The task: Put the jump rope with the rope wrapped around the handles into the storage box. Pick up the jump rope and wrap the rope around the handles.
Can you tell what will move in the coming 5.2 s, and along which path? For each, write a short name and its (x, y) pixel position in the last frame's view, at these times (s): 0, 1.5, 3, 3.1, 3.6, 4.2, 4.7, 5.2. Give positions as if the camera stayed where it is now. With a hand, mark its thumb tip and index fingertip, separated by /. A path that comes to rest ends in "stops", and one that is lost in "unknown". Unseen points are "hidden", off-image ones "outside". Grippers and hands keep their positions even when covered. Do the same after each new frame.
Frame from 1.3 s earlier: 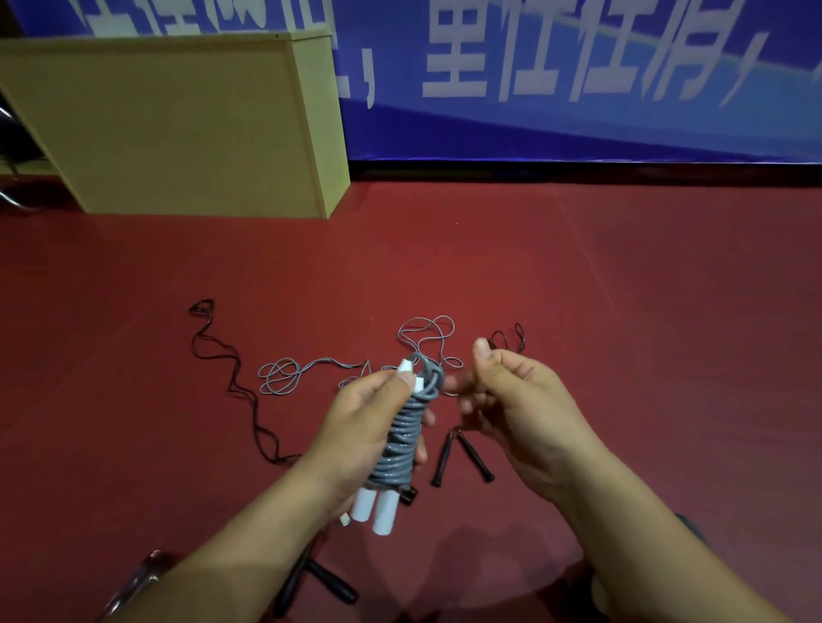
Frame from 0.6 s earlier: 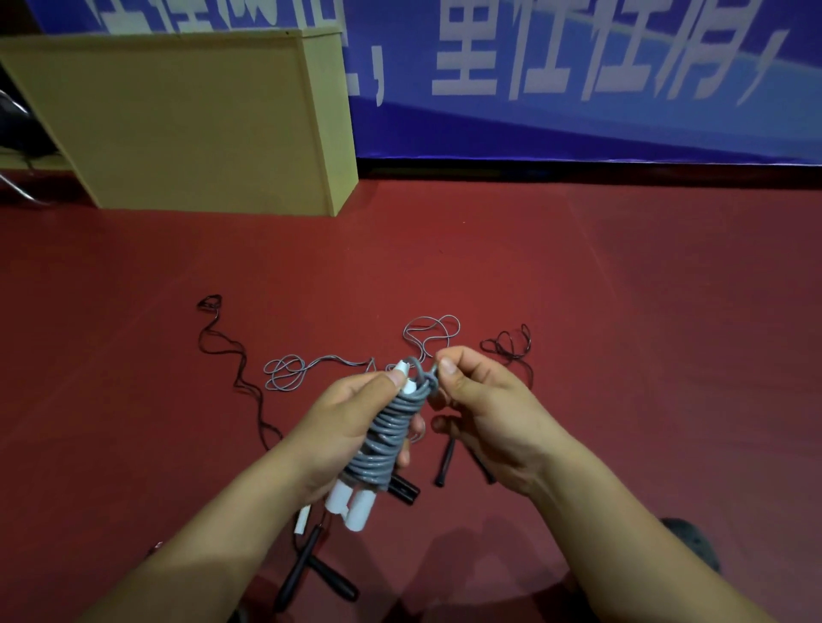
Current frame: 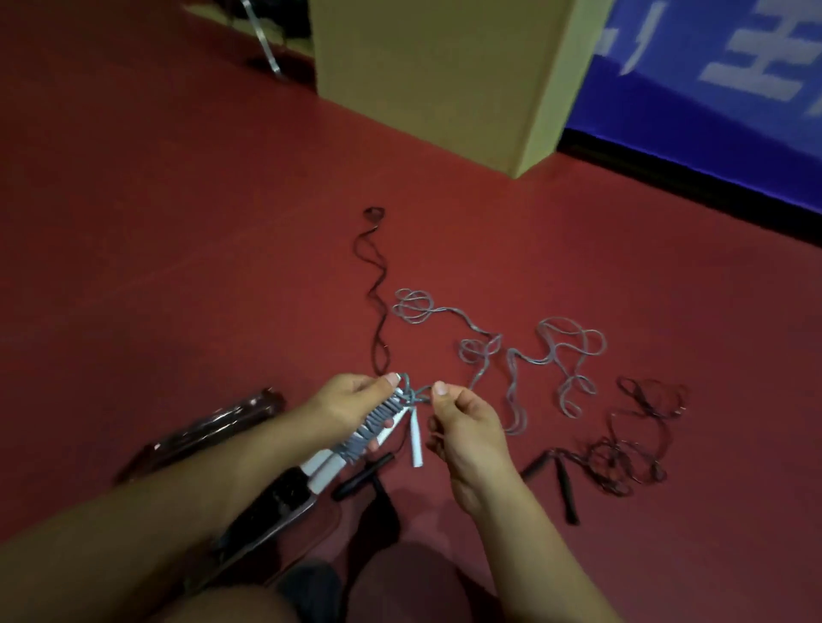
gray jump rope with white handles: (365, 432) (181, 521) hidden hidden hidden hidden hidden hidden
black jump rope with black handles: (601, 456) hidden (585, 458) (584, 462) (568, 457) (634, 417) (615, 431) (594, 404)
left hand: (397, 376)/(393, 413) (200, 502)/(163, 507) (493, 483)/(485, 497) (494, 478)/(490, 493) (538, 478)/(547, 491) (609, 438)/(631, 450) (597, 385)/(583, 359) (614, 375)/(623, 401)
right hand: (432, 386)/(427, 397) (260, 484)/(249, 490) (526, 468)/(535, 480) (528, 476)/(532, 490) (548, 475)/(544, 478) (698, 396)/(726, 405) (667, 456)/(645, 456) (627, 397)/(581, 407)

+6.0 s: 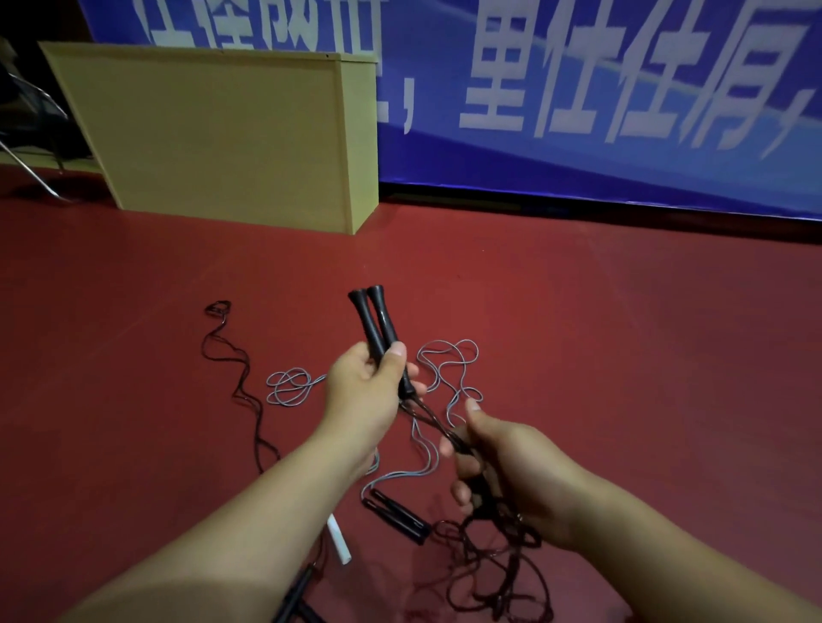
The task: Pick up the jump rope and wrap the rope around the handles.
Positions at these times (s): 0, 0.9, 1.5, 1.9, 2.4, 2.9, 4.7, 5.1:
black jump rope with black handles: (401, 383) (377, 355) (381, 376) (381, 370) (369, 363) (362, 362) (483, 418) (425, 372)
left hand: (396, 344)/(402, 354) (381, 369)/(386, 377) (379, 388)/(382, 390) (384, 383)/(391, 383) (384, 368)/(386, 373) (374, 370)/(376, 374) (484, 439)/(490, 454) (436, 372)/(443, 392)
right hand: (461, 400)/(438, 457) (513, 414)/(539, 435) (534, 363)/(552, 418) (519, 406)/(535, 422) (516, 423)/(525, 421) (519, 407)/(517, 437) (480, 432)/(505, 457) (488, 397)/(490, 432)

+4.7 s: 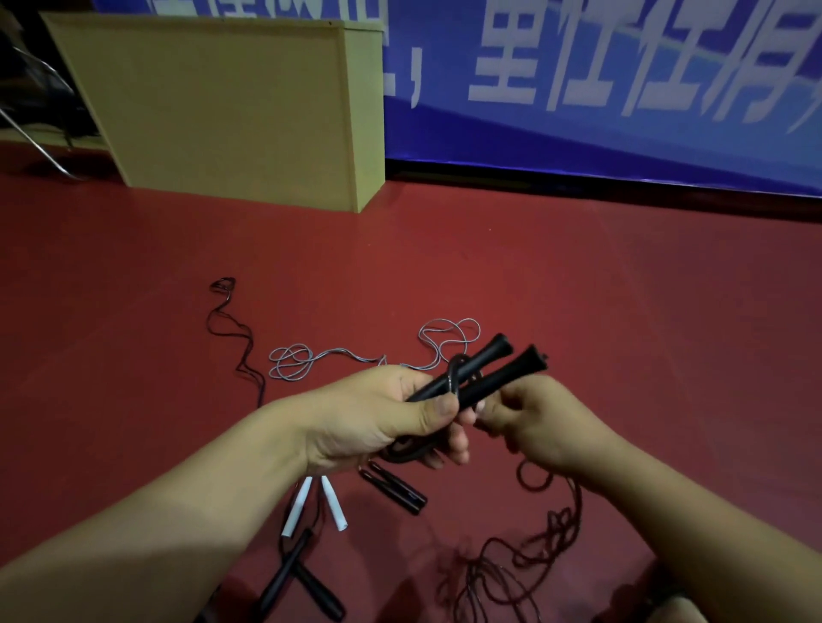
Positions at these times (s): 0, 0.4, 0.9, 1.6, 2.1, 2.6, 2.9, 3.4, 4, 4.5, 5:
black jump rope with black handles: (465, 385) (409, 340) (392, 335) (409, 392) (447, 440) (477, 466) (481, 444) (462, 389) (404, 347) (391, 352) (408, 385)
left hand: (461, 404)/(468, 419) (419, 339)/(427, 359) (395, 341)/(406, 341) (402, 411)/(393, 410) (432, 459)/(434, 455) (461, 497)/(467, 481) (474, 481)/(481, 458) (465, 417)/(480, 389) (413, 363)/(416, 355) (390, 369)/(391, 363) (402, 403)/(402, 399)
right hand: (464, 400)/(489, 426) (473, 365)/(474, 400) (475, 384)/(483, 410) (455, 418)/(475, 424) (471, 377)/(475, 392) (471, 399)/(492, 394) (472, 387)/(482, 391) (479, 388)/(479, 415) (440, 392)/(445, 412) (427, 393)/(421, 424) (466, 408)/(486, 427)

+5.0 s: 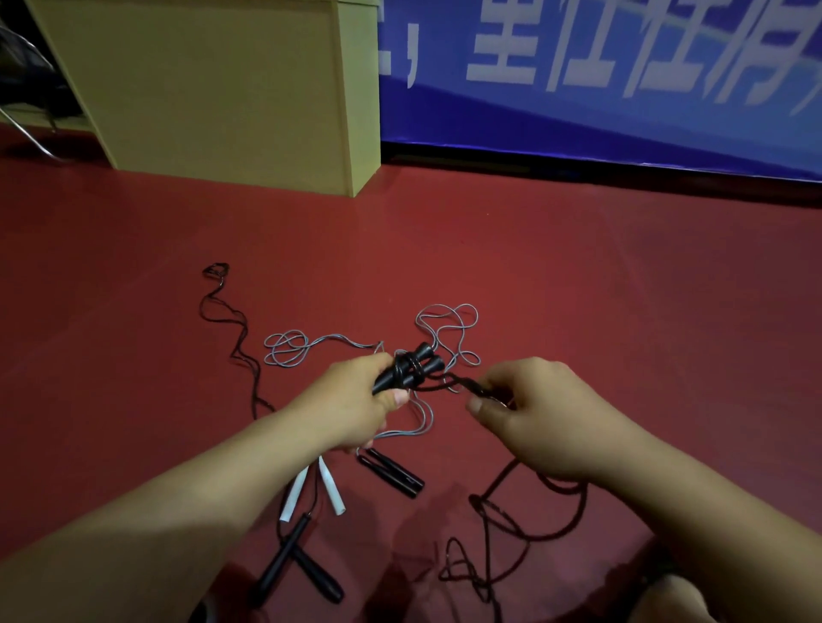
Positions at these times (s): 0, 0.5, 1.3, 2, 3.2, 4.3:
black jump rope with black handles: (407, 370) (477, 427) (502, 392) (440, 327) (379, 300) (460, 434)
left hand: (402, 388)/(402, 384) (468, 441)/(452, 446) (493, 414)/(501, 422) (452, 354)/(464, 336) (386, 323)/(380, 310) (427, 448)/(439, 445)
right hand: (468, 393)/(488, 412) (480, 371)/(476, 373) (515, 368)/(520, 366) (470, 369)/(475, 392) (494, 373)/(484, 382) (477, 356)/(482, 371)

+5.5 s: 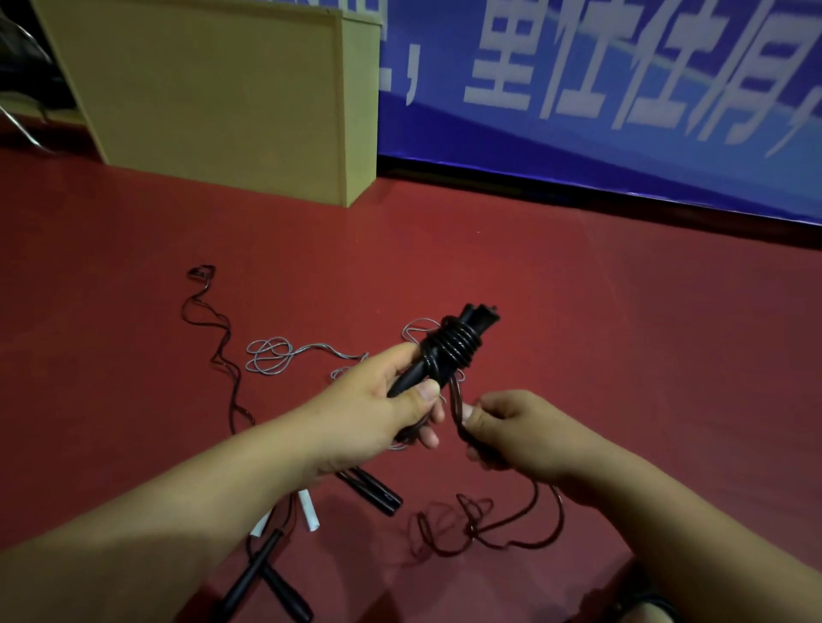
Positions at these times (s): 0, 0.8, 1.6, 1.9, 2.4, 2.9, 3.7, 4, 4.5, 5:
black jump rope with black handles: (444, 352) (406, 322) (391, 323) (397, 344) (422, 399) (465, 437) (493, 385) (466, 345) (422, 329) (409, 321)
left hand: (437, 384)/(449, 379) (398, 354)/(409, 345) (383, 350)/(382, 339) (380, 369)/(375, 378) (411, 419)/(394, 427) (443, 458)/(418, 454) (469, 418)/(475, 433) (450, 366)/(457, 386) (411, 342)/(411, 376) (398, 340)/(381, 369)
right hand: (453, 405)/(468, 440) (451, 395)/(457, 415) (425, 409)/(437, 432) (431, 412)/(451, 432) (446, 391)/(438, 400) (462, 380)/(492, 385) (490, 388)/(495, 407) (473, 374)/(470, 421) (466, 386)/(468, 407) (460, 391)/(471, 411)

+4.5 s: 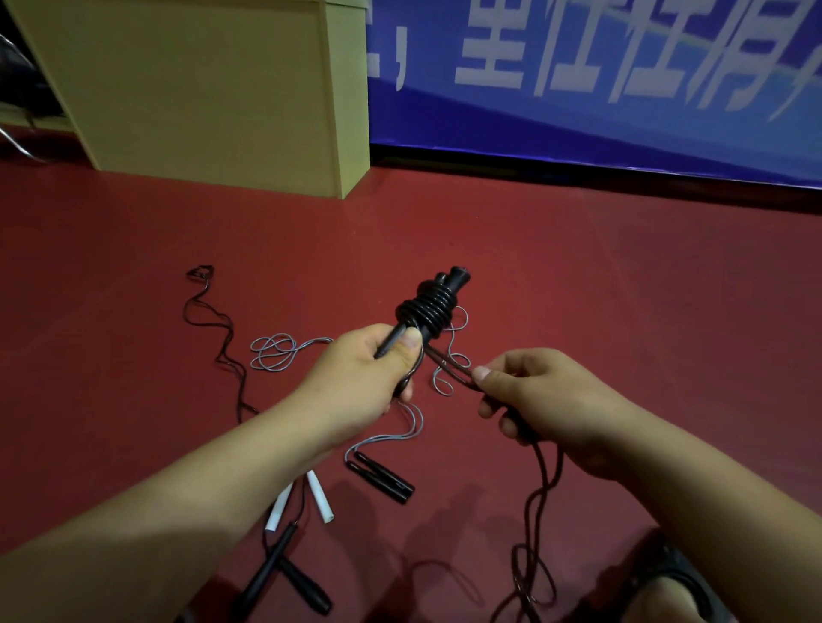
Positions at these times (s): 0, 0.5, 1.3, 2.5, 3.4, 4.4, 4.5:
black jump rope with black handles: (424, 315) (410, 307) (419, 362) (527, 465) (411, 323) (440, 407) (452, 423)
left hand: (413, 328)/(415, 363) (400, 327)/(384, 358) (407, 380)/(372, 398) (475, 476)/(459, 472) (400, 344)/(386, 373) (421, 421)/(391, 434) (432, 437)/(399, 446)
right hand: (472, 370)/(475, 391) (465, 375)/(478, 395) (440, 400)/(466, 425) (483, 389)/(487, 389) (437, 402)/(438, 419) (474, 347)/(487, 383) (476, 347)/(493, 381)

